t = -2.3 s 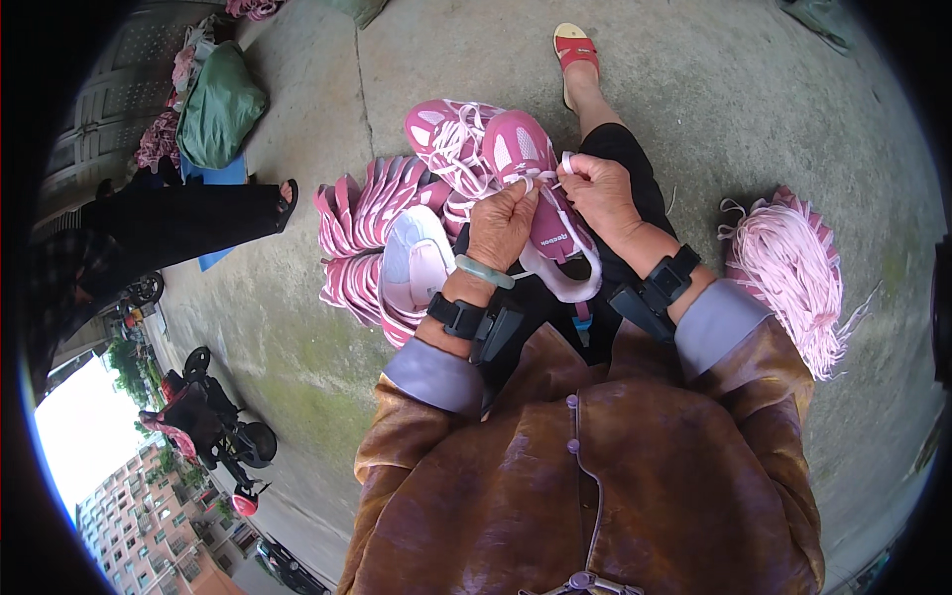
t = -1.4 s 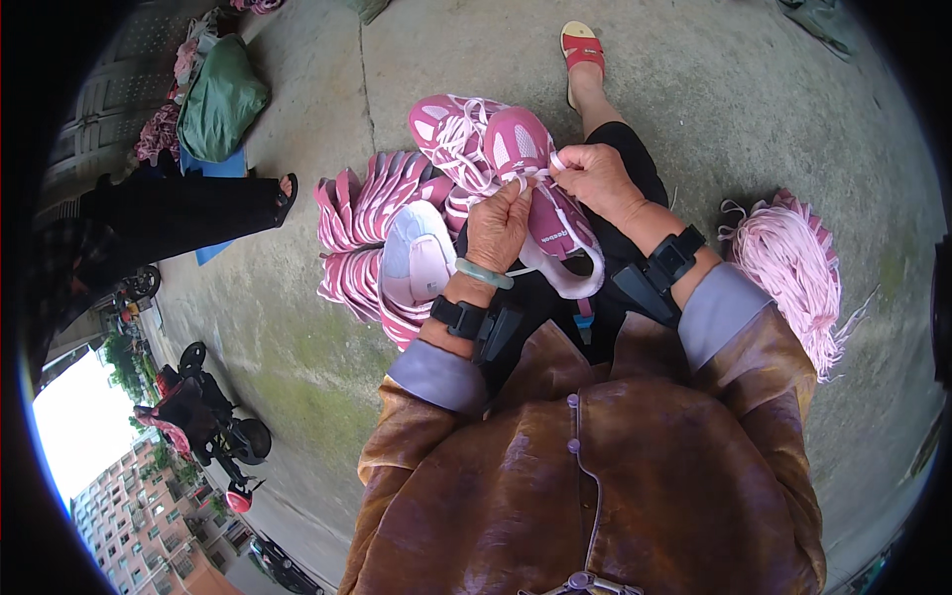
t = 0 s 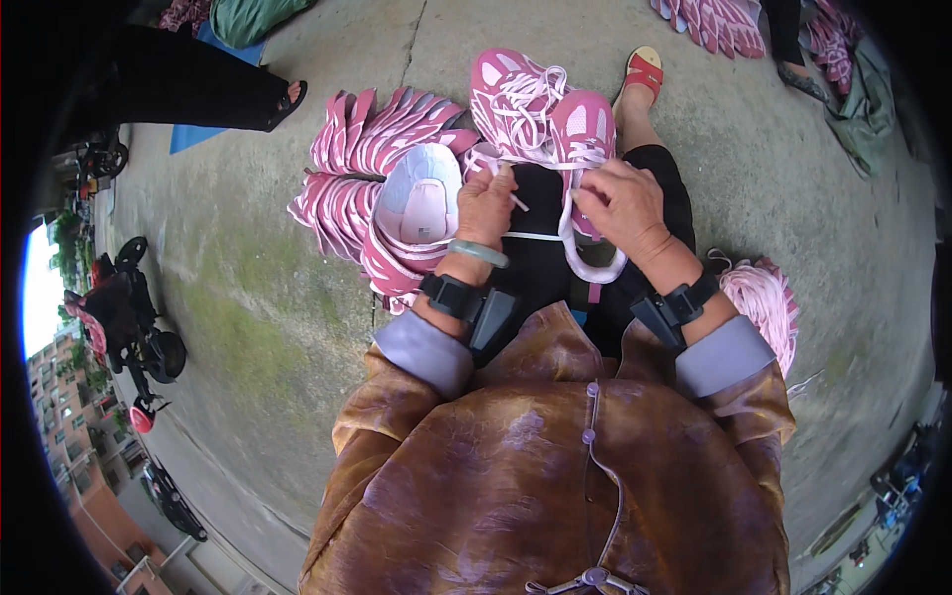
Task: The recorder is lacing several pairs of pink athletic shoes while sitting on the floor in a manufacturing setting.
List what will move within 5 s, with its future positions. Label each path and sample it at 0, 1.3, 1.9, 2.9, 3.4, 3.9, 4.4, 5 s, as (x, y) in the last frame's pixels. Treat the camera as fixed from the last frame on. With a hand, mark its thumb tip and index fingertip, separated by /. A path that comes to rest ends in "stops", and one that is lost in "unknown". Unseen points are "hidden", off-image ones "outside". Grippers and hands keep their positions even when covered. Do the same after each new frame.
pale pink shoelace: (562, 164) (580, 158) (578, 156) (580, 157) (583, 157) (595, 172) stops
left hand: (507, 165)/(515, 183) (569, 162)/(562, 147) (566, 157)/(558, 147) (565, 161)/(556, 149) (580, 165)/(572, 160) (562, 156)/(566, 160) (502, 136)/(504, 141) (539, 173)/(550, 170)
right hand: (579, 192)/(594, 188) (593, 205)/(586, 173) (583, 208)/(584, 176) (583, 206)/(584, 174) (590, 181)/(581, 174) (708, 236)/(707, 231) (716, 248)/(719, 236) (639, 206)/(640, 208)

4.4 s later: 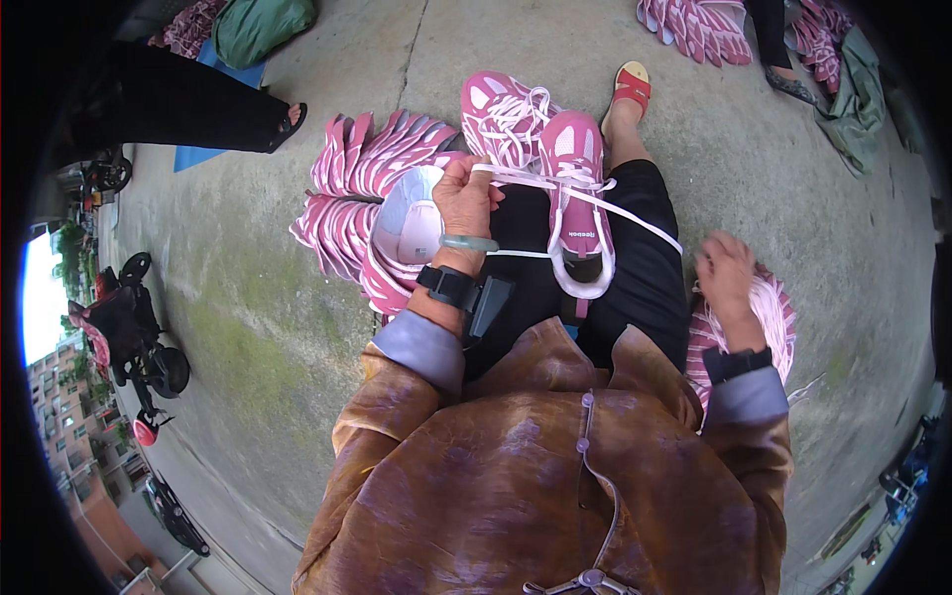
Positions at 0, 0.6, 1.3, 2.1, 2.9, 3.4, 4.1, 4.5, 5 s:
pale pink shoelace: (574, 186) (574, 186) (570, 184) (575, 190) (580, 192) (594, 195) (568, 192) (560, 193) (578, 193)
left hand: (488, 159)/(490, 164) (521, 195)/(531, 191) (487, 141)/(492, 140) (555, 215)/(543, 193) (554, 219)/(557, 194) (589, 200)/(587, 199) (445, 248)/(445, 240) (320, 325)/(314, 323) (556, 213)/(550, 204)
right hand: (703, 257)/(706, 245) (623, 220)/(624, 222) (630, 230)/(630, 229) (663, 247)/(674, 219) (607, 227)/(616, 185) (607, 226)/(612, 190) (594, 229)/(618, 196) (601, 208)/(630, 182) (614, 197)/(617, 189)

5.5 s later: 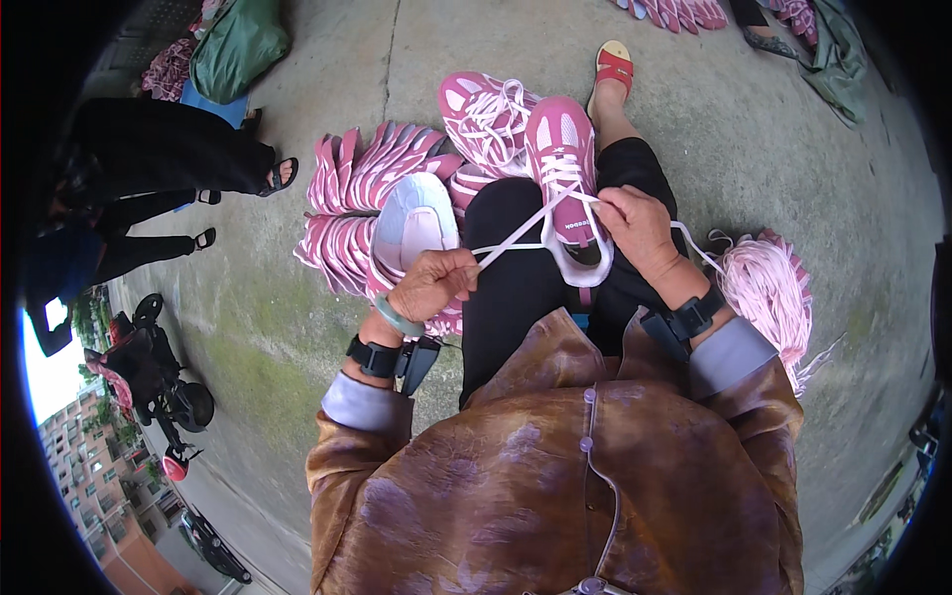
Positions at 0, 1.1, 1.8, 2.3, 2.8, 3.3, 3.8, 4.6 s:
pink athletic shoe upper: (570, 184) (565, 183) (545, 195) (545, 195) (545, 195) (566, 184) stops
pale pink shoelace: (565, 184) (486, 208) (581, 185) (587, 174) (591, 168) (572, 170) (580, 174) (574, 168)
left hand: (471, 271)/(475, 284) (337, 256)/(344, 220) (501, 235)/(516, 233) (359, 155)/(360, 150) (452, 209)/(450, 214) (571, 227)/(548, 214) (562, 224)/(553, 215) (566, 207)/(579, 177)
right hand: (599, 207)/(606, 198) (534, 182)/(530, 173) unknown

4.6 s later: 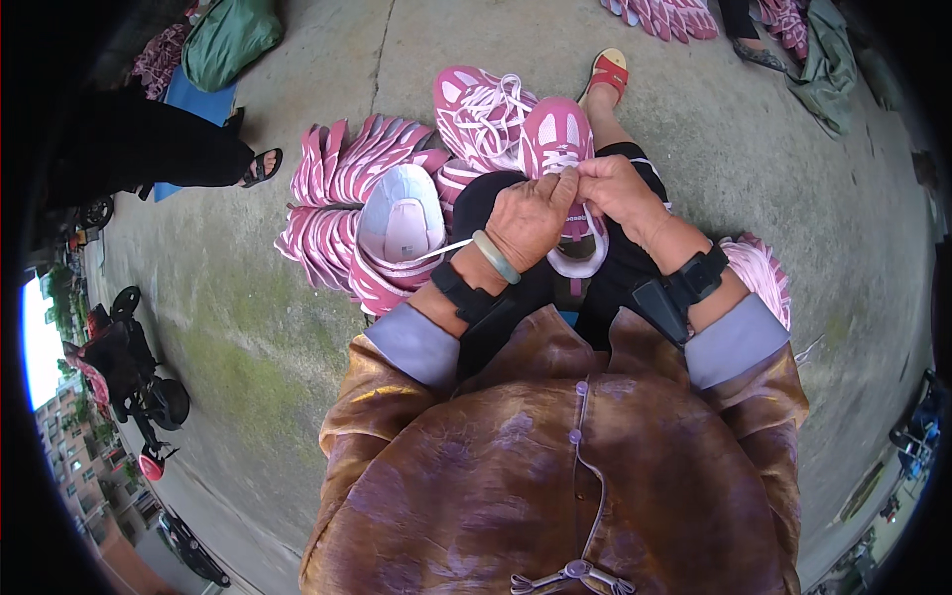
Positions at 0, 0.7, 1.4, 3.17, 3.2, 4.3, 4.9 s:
left hand: (557, 201)/(570, 172) (544, 220)/(544, 214) (540, 206)/(540, 195) (540, 175)/(542, 182) (540, 175)/(542, 183) (539, 180)/(538, 183) (534, 167)/(533, 164)
right hand: (571, 187)/(567, 192) (560, 219)/(559, 226) (551, 193)/(554, 202) (554, 209)/(552, 191) (553, 208)/(552, 191) (557, 202)/(546, 186) (665, 234)/(662, 230)

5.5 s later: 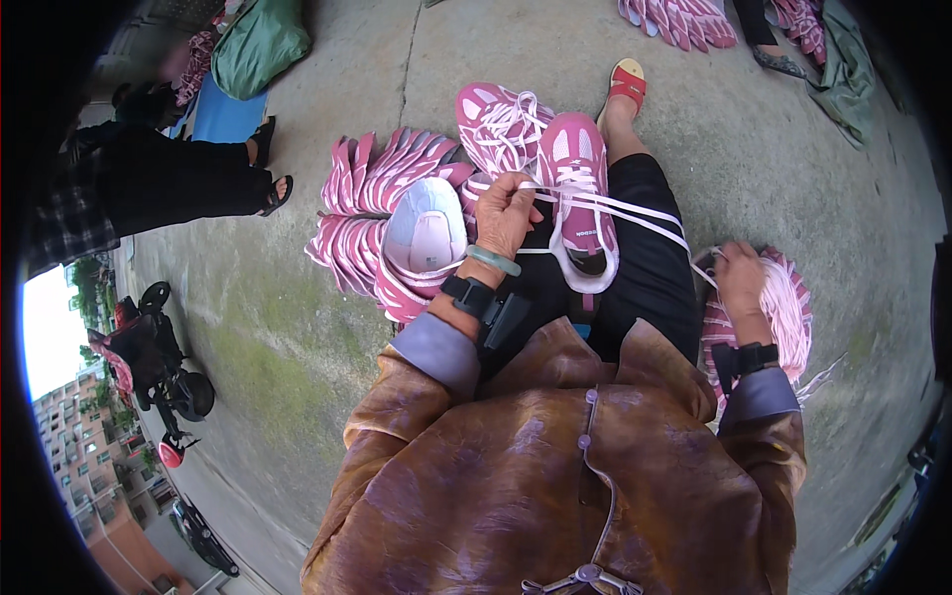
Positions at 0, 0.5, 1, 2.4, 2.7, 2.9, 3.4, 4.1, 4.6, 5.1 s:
pale pink shoelace: (582, 195) (586, 201) (579, 189) hidden hidden (628, 212) (594, 200) (586, 189) stops
left hand: (530, 185)/(534, 186) (555, 208)/(556, 211) (555, 175)/(557, 193) (599, 210)/(591, 196) (612, 217)/(613, 203) (600, 217)/(601, 206) (575, 220)/(578, 195) (596, 258)/(605, 250) (580, 212)/(590, 195) (583, 215)/(590, 199)
right hand: (722, 262)/(724, 254) (629, 222)/(628, 214) (725, 263)/(722, 254) unknown

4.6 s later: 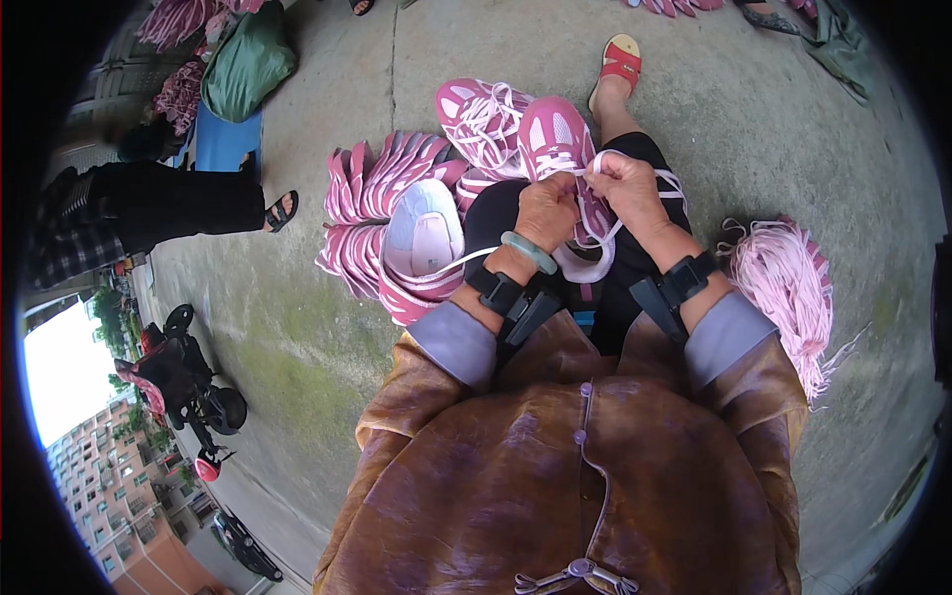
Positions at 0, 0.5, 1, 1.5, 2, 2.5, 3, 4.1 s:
pale pink shoelace: (574, 170) (574, 171) (574, 169) (588, 167) (587, 169) (561, 177) (561, 183) (548, 197)
left hand: (569, 202)/(578, 182) (572, 205)/(579, 187) (581, 212)/(588, 184) (576, 203)/(591, 193) (580, 189)/(573, 184) (375, 281)/(372, 277) (434, 241)/(426, 229) (500, 300)/(502, 296)
right hand: (585, 179)/(589, 178) (584, 172)/(587, 173) (581, 176)/(590, 178) (587, 203)/(594, 181) (590, 193)/(586, 181) (588, 208)/(606, 173) (590, 191)/(618, 157) (574, 198)/(579, 163)

